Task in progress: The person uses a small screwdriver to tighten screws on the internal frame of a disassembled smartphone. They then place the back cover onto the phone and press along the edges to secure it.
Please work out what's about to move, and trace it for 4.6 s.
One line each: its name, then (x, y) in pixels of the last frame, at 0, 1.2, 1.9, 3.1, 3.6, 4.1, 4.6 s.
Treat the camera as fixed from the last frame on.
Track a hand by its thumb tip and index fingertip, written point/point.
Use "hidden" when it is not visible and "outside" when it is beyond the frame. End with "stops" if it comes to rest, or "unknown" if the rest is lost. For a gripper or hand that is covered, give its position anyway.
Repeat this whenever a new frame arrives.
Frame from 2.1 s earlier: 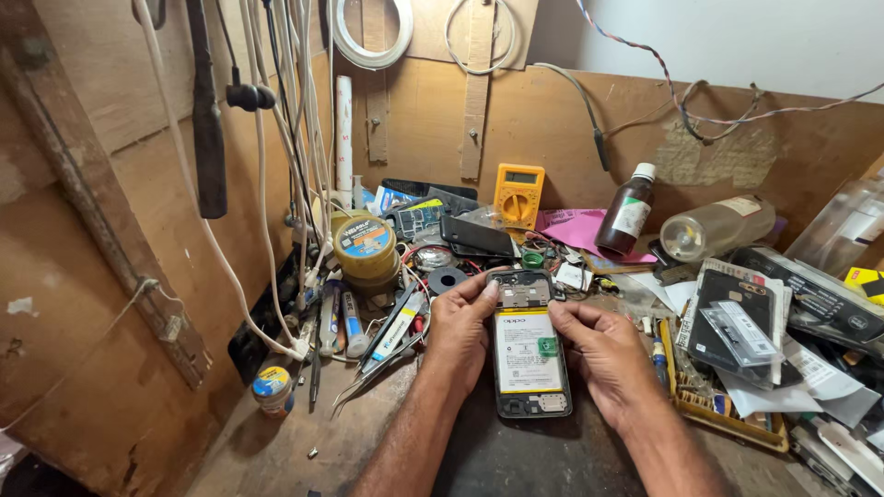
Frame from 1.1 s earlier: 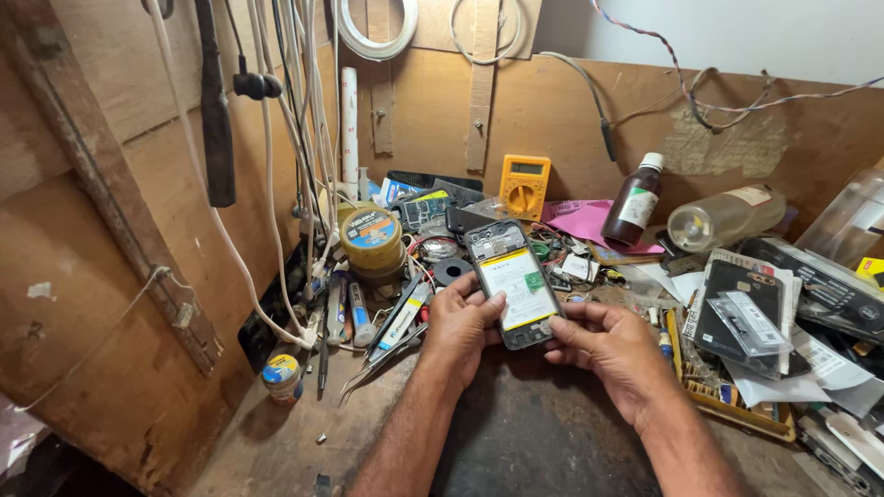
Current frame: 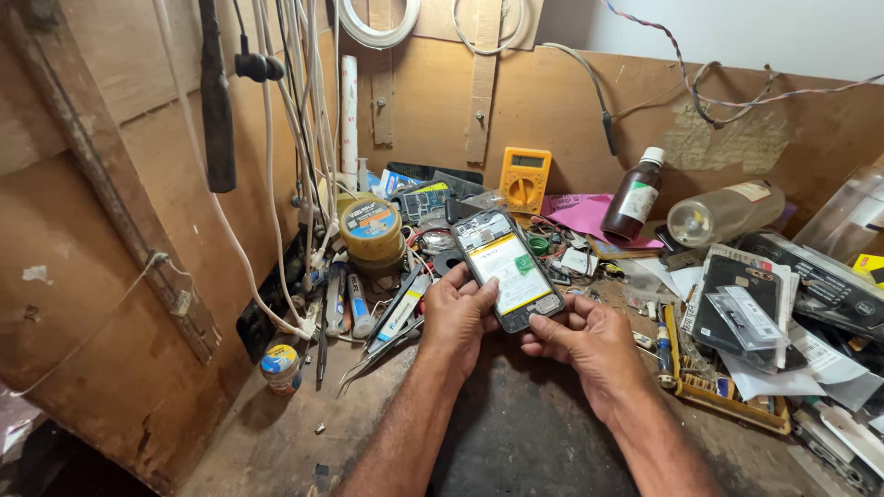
opened smartphone with exposed battery: (507, 271) (510, 274) (513, 277) (545, 300) (539, 313) (527, 322) (530, 315)
left hand: (497, 280)/(495, 261) (499, 285)/(495, 261) (503, 291)/(500, 263) (518, 292)/(527, 281) (509, 303)/(510, 285) (485, 265)/(496, 267) (506, 236)/(519, 234)
right hand: (535, 319)/(534, 304) (568, 306)/(558, 308) (569, 304)/(557, 301) (583, 295)/(570, 290) (559, 309)/(556, 302) (548, 314)/(544, 308) (551, 310)/(549, 303)

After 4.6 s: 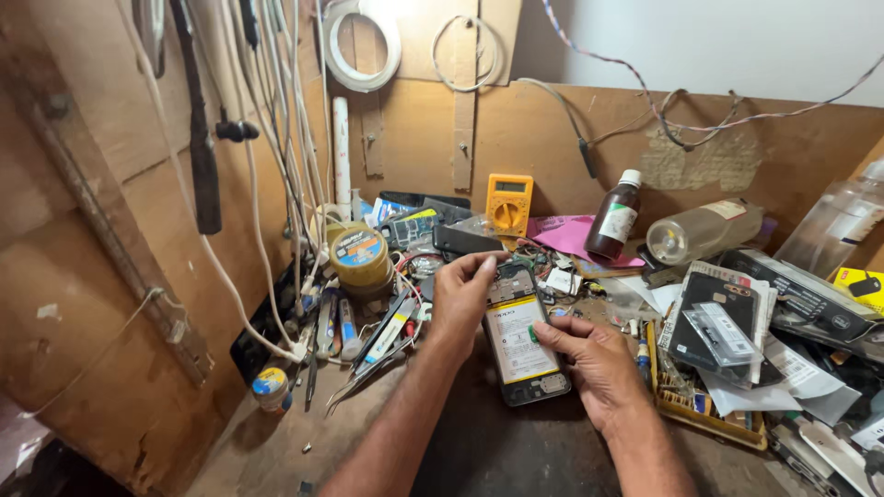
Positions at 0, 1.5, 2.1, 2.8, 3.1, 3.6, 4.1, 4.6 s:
opened smartphone with exposed battery: (522, 334) (527, 357) (527, 370) stops
left hand: (495, 258)/(508, 255) (526, 317)/(532, 289) (527, 321)/(536, 298) (529, 324)/(535, 299) (527, 322)/(537, 296) (537, 322)/(546, 297) (530, 320)/(536, 295) (532, 323)/(542, 301)
right hand: (542, 329)/(541, 322) (568, 308)/(565, 290) (559, 317)/(554, 304) (561, 317)/(556, 301) (572, 314)/(561, 301) (571, 308)/(566, 313) stops

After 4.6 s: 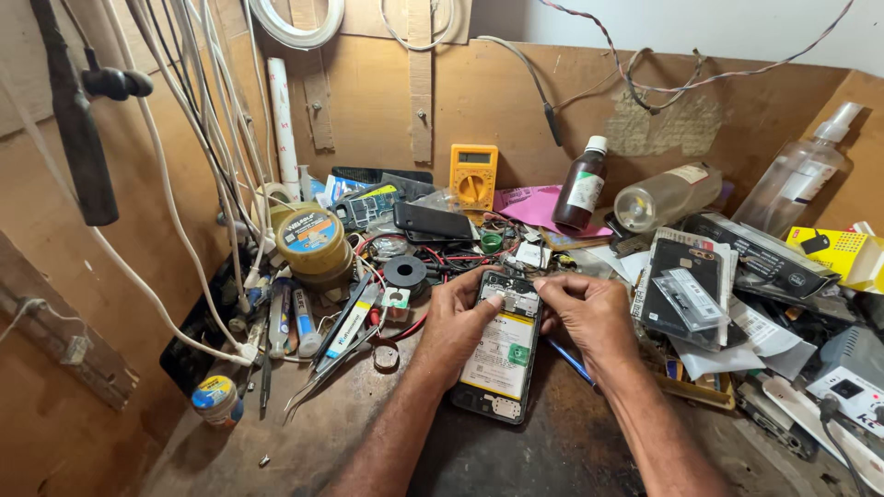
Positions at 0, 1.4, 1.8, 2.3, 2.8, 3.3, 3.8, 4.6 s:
opened smartphone with exposed battery: (499, 348) (474, 293) (493, 268) (493, 251) (500, 253) (475, 274) (457, 276) (478, 282)
left hand: (502, 299)/(511, 276) (446, 259)/(441, 242) (486, 276)/(488, 266) (487, 292)/(488, 271) (495, 296)/(494, 271) (420, 239)/(465, 234) (418, 237)/(431, 237) (455, 248)/(434, 233)
right hand: (539, 284)/(531, 287) (523, 303)/(505, 310) (544, 291)/(530, 293) (539, 302)/(528, 288) (545, 288)/(532, 280) (530, 310)/(518, 310) (491, 320)/(501, 301) (501, 314)/(506, 292)

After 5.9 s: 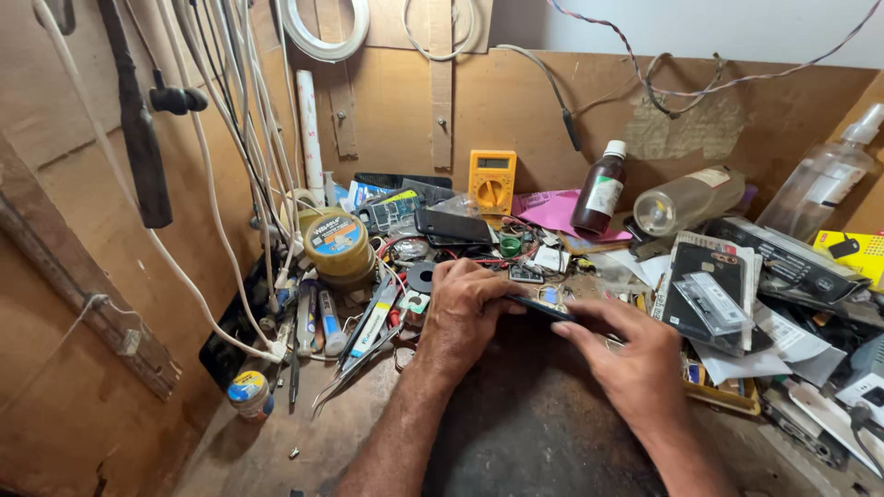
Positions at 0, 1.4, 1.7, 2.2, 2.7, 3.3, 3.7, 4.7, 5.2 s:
opened smartphone with exposed battery: (536, 308) (545, 311) (540, 302) (532, 297) (520, 292) (527, 287) (528, 288) (529, 298) (540, 301)
left hand: (519, 308)/(522, 294) (543, 315)/(548, 301) (517, 298)/(519, 284) (507, 292)/(516, 285) (514, 287)/(517, 271) (539, 291)/(557, 282) (540, 285)/(553, 277) (505, 256)/(505, 237) (532, 300)/(533, 284)
right hand: (559, 327)/(568, 301) (564, 322)/(568, 309) (563, 317)/(570, 302) (561, 312)/(567, 290) (582, 306)/(590, 296) (558, 306)/(570, 289) (566, 307)/(573, 300) (548, 303)/(556, 284) (550, 306)/(556, 289)

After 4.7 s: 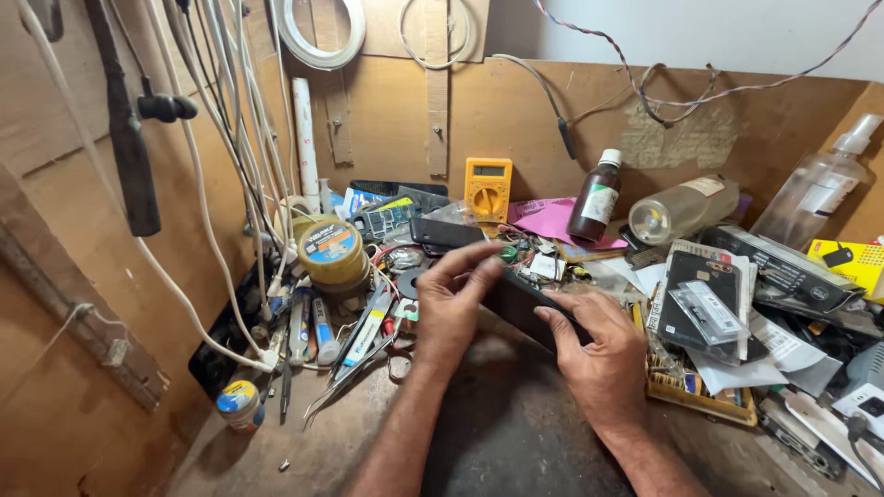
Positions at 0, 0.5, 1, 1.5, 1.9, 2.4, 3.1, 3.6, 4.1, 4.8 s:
opened smartphone with exposed battery: (525, 306) (536, 309) (524, 311) (515, 311) (503, 297) (534, 313) (557, 325) (485, 257) (501, 299) (515, 323)
left hand: (500, 264)/(501, 245) (528, 308)/(529, 292) (507, 296)/(504, 273) (493, 290)/(495, 277) (487, 292)/(494, 279) (489, 285)/(492, 275) (531, 313)/(533, 304) (474, 259)/(473, 245) (460, 260)/(518, 279) (479, 279)/(533, 298)
right hand: (544, 311)/(552, 292) (545, 315)/(552, 297) (549, 310)/(553, 296) (536, 312)/(547, 297) (508, 301)/(515, 297) (578, 320)/(589, 300) (585, 323)/(593, 310) (596, 310)/(622, 292) (649, 337)/(668, 311) (695, 337)/(697, 323)

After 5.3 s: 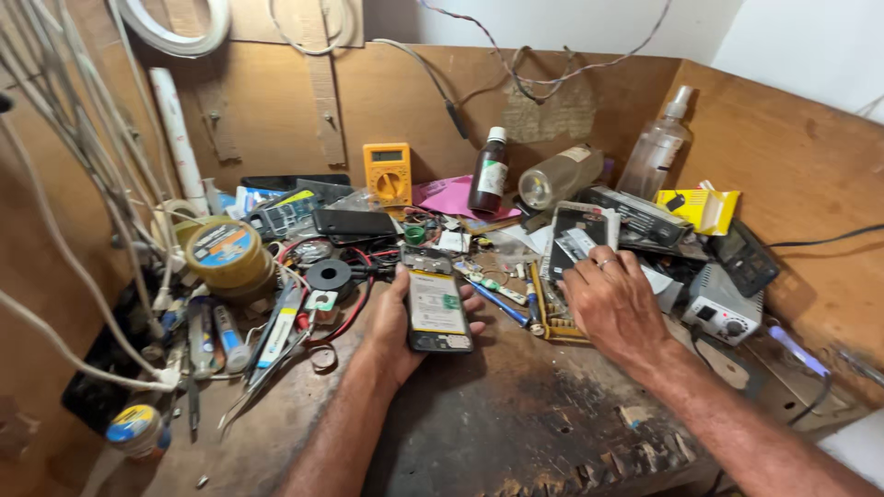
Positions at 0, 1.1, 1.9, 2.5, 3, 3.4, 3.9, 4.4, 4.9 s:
dark blue phone back cover: (576, 244) (577, 253) (582, 256) (606, 222) (603, 223) (565, 243) (442, 285) (428, 285) (426, 284)
small clear plastic case: (579, 246) (584, 239) (584, 236) (565, 268) (545, 301) (525, 334) stops
left hand: (396, 265)/(454, 273) (408, 259)/(461, 277) (408, 259)/(459, 273) (411, 259)/(462, 277) (411, 258)/(460, 272) (406, 260)/(449, 267) (376, 253)/(425, 241) stops
right hand: (568, 289)/(578, 285) (590, 273)/(596, 260) (568, 268)/(589, 263) (639, 218)/(638, 203) (680, 180)/(667, 177) (621, 247)/(618, 237) (476, 307)/(484, 287) (430, 331)/(462, 299) (427, 333)/(444, 292)

